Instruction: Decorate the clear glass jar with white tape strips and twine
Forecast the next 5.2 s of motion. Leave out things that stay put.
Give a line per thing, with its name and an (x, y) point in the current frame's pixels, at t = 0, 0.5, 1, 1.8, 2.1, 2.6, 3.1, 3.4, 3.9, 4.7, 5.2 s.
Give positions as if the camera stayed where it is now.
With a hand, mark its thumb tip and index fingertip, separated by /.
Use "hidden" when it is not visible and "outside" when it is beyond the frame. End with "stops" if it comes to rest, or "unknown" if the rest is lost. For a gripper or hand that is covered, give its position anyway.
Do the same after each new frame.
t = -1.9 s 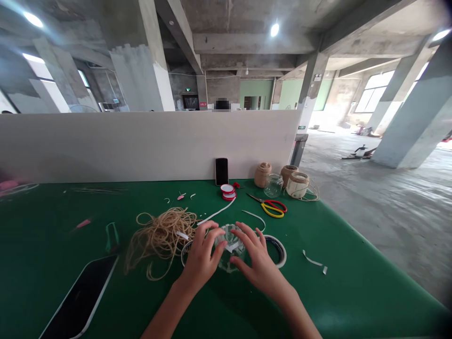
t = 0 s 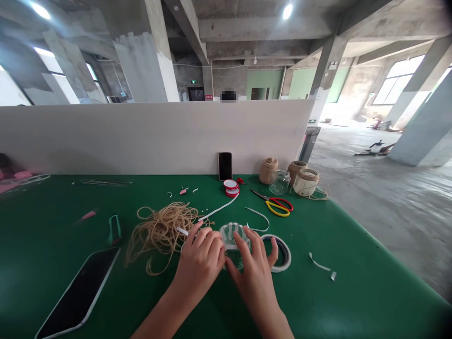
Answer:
right hand: (233, 250)/(234, 235) (233, 251)/(234, 235) (232, 251)/(234, 235) (232, 250)/(235, 235) (232, 250)/(234, 235) (232, 251)/(234, 236) (234, 250)/(235, 235) (232, 251)/(235, 235) (234, 253)/(238, 231) (228, 246)/(226, 247) (229, 247)/(225, 247)

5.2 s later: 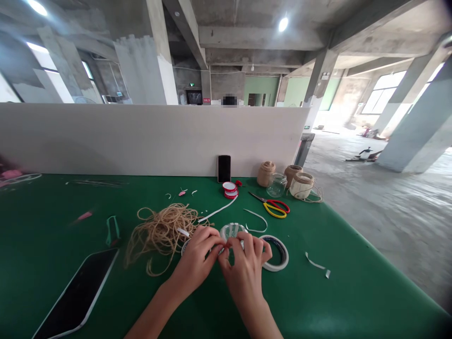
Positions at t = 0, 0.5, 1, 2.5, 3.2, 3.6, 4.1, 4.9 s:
small white tape backing strip: hidden hidden hidden (226, 244) (216, 208) (208, 213) (198, 219) (198, 219)
left hand: (220, 243)/(226, 247) (220, 244)/(224, 248) (221, 244)/(223, 249) (220, 239)/(223, 244) (212, 208)/(212, 213) (209, 215)/(211, 218) (224, 246)/(227, 247) (235, 258)/(224, 215)
right hand: (231, 245)/(228, 246) (231, 246)/(227, 246) (231, 247)/(228, 246) (234, 259)/(228, 252) (236, 255)/(229, 253) (240, 259)/(230, 256) (241, 246)/(236, 245) (243, 247)/(236, 246)

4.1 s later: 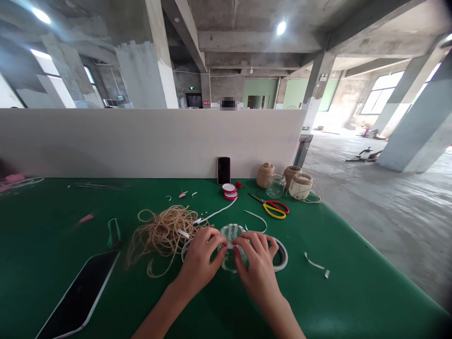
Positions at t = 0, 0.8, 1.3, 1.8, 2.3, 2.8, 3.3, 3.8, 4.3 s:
left hand: (223, 247)/(226, 247) (233, 259)/(223, 216) (239, 264)/(232, 227) stops
right hand: (240, 247)/(234, 245) (241, 248)/(235, 247) (246, 250)/(249, 260) (246, 250)/(248, 261) (253, 249)/(250, 259) (243, 250)/(250, 264) (244, 253)/(248, 268) (246, 251)/(247, 264) (243, 252)/(247, 264)

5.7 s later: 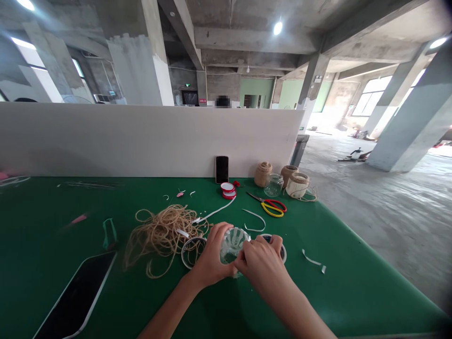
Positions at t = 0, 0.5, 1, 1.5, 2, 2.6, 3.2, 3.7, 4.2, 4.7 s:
right hand: (247, 251)/(247, 262) (247, 251)/(247, 261) (247, 250)/(247, 261) (247, 249)/(247, 260) (247, 249)/(247, 262) (248, 254)/(244, 257) (260, 233)/(260, 238) (272, 215)/(273, 221) (256, 235)/(251, 238) (256, 235)/(252, 235)

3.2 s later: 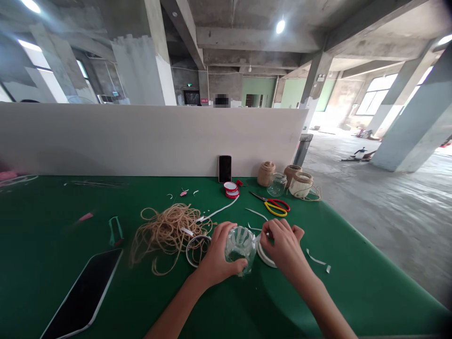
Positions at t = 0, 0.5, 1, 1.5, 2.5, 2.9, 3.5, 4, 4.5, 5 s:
right hand: (265, 232)/(265, 236) (277, 214)/(277, 220) (261, 234)/(256, 237) (261, 234)/(257, 234) (264, 238)/(264, 244) (260, 231)/(260, 236) (257, 232)/(259, 235) (255, 234)/(259, 234) (254, 239)/(258, 239) (254, 227)/(258, 230)

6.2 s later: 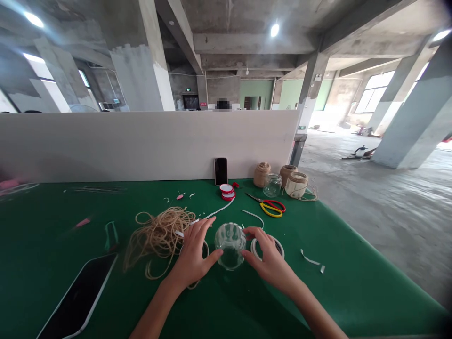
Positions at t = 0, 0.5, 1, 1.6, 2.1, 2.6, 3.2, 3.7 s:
clear glass jar with white tape strips: (230, 246) (228, 243) (228, 236) (227, 234) stops
left hand: (220, 247)/(216, 219) (218, 245)/(213, 241) (214, 231)/(214, 227) (218, 231)/(221, 231) stops
right hand: (246, 251)/(244, 234) (243, 245)/(238, 221) (236, 238)/(232, 224) (233, 240)/(227, 226) stops

